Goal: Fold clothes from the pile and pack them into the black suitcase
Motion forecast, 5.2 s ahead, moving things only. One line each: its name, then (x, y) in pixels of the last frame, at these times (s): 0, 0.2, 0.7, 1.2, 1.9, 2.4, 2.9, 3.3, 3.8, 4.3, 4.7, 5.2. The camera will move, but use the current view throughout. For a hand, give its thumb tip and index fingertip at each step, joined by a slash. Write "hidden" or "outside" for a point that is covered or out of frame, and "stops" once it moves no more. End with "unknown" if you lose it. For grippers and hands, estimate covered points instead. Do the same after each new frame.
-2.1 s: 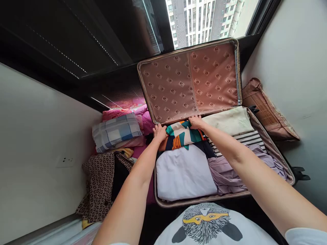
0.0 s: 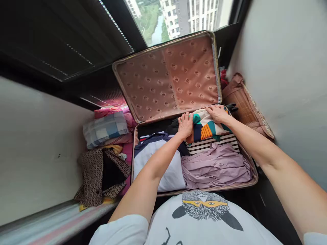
white and navy top: (156, 163) (156, 163) (156, 163) (156, 163) (119, 160) (16, 174) (78, 181) (79, 180) (87, 178) stops
lilac garment: (216, 168) (216, 168) (216, 168) (216, 168) (216, 168) (216, 168) (216, 168) (216, 168) (216, 168) (208, 165) (210, 171) (198, 119)
left hand: (191, 126)/(191, 115) (177, 150)/(170, 137) (147, 191)/(154, 169) (147, 186)/(155, 171) (86, 167)/(98, 161) outside (83, 206)/(83, 192) (92, 181)/(91, 176) (163, 174)/(166, 168) (191, 173)/(196, 159) (199, 182)/(204, 184) (186, 128)/(190, 115)
right hand: (213, 117)/(205, 108) (207, 130)/(203, 121) (179, 189)/(165, 175) (171, 175)/(166, 170) (125, 146)/(127, 147) (14, 159)/(23, 158) (92, 196)/(90, 197) (127, 182)/(120, 178) (188, 171)/(189, 155) (216, 178)/(206, 155) (218, 169)/(215, 162) (217, 121)/(217, 112)

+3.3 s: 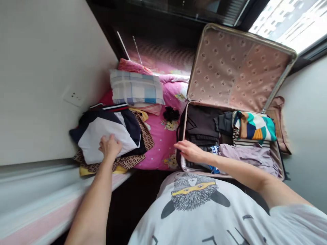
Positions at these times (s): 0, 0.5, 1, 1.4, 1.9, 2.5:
white and navy top: (107, 135) (122, 136) stops
lilac garment: (250, 158) (250, 158) (252, 160) (267, 165) (273, 122) (258, 121)
left hand: (119, 141)/(116, 135) (217, 155)/(218, 151) (233, 162)/(237, 151) (263, 169)/(266, 171) (257, 124)/(262, 115) (247, 130)/(254, 121)
right hand: (181, 153)/(173, 147) (232, 159)/(235, 146) (249, 170)/(247, 151) (258, 164)/(254, 158) (280, 127)/(280, 121) (267, 141)/(264, 137)

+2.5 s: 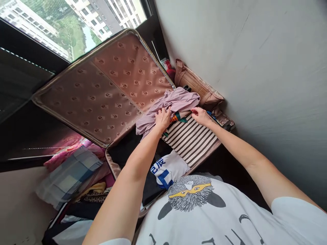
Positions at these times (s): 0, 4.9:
teal and orange geometric sweater: (177, 118) outside
lilac garment: (166, 109) outside
right hand: (193, 114)/(189, 110) outside

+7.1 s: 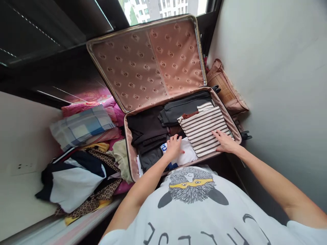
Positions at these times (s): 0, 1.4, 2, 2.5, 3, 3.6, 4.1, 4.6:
black and white striped shirt: (205, 131) (219, 106) (213, 138) (222, 128) (179, 124) (106, 161) (115, 164) (118, 152)
left hand: (183, 151)/(183, 138) (177, 140)/(176, 135) (173, 129)/(170, 120) (196, 129)/(196, 113) (156, 146)/(162, 134) (94, 163)/(96, 161) (123, 167)/(123, 159) (126, 143)/(128, 139)
right hand: (217, 148)/(212, 132) (243, 99)/(236, 99) (230, 145)/(225, 148) (242, 131)/(243, 133) (185, 122)/(187, 120) (105, 172)/(106, 172) (120, 189)/(117, 190) (207, 109)/(213, 110)

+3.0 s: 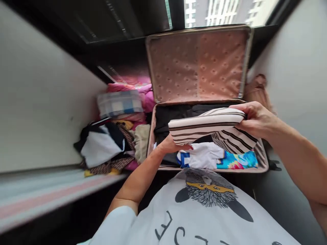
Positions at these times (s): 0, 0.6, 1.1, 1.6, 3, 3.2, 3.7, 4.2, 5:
black and white striped shirt: (212, 128) (129, 138) (135, 144) (140, 137) stops
charcoal folded trousers: (207, 109) (207, 109) (207, 109) (211, 117) (73, 129) (113, 141) (98, 153) (83, 166) (114, 163)
grey folded sweatpants: (171, 159) (171, 159) (171, 159) (171, 159) (171, 159) (171, 159) (171, 159) (165, 152) (160, 137)
left hand: (184, 141)/(189, 132) (120, 136)/(121, 135) (139, 148)/(140, 142) (150, 129)/(152, 126) (117, 132)/(103, 125) (114, 142)/(107, 142) unknown
right hand: (224, 128)/(226, 127) (127, 147)/(128, 147) (133, 166)/(131, 166) (233, 123)/(240, 126) (187, 120)/(189, 116) (183, 116)/(187, 108) (169, 145)/(165, 131) (165, 163)/(163, 149) (166, 132)/(168, 127)

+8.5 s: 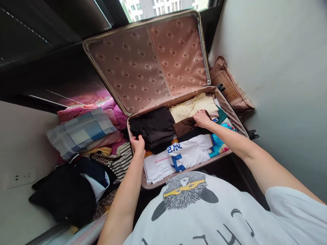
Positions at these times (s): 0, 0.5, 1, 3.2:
stack of olive, black and red clothes: (190, 127) (192, 129) (194, 136) (98, 188)
left hand: (143, 134)/(138, 132) (183, 136)/(183, 128) (186, 143)/(184, 141) (135, 179)/(127, 172)
right hand: (196, 125)/(195, 118) (197, 129)/(193, 129) (204, 134)/(201, 128) (113, 173)/(107, 170)

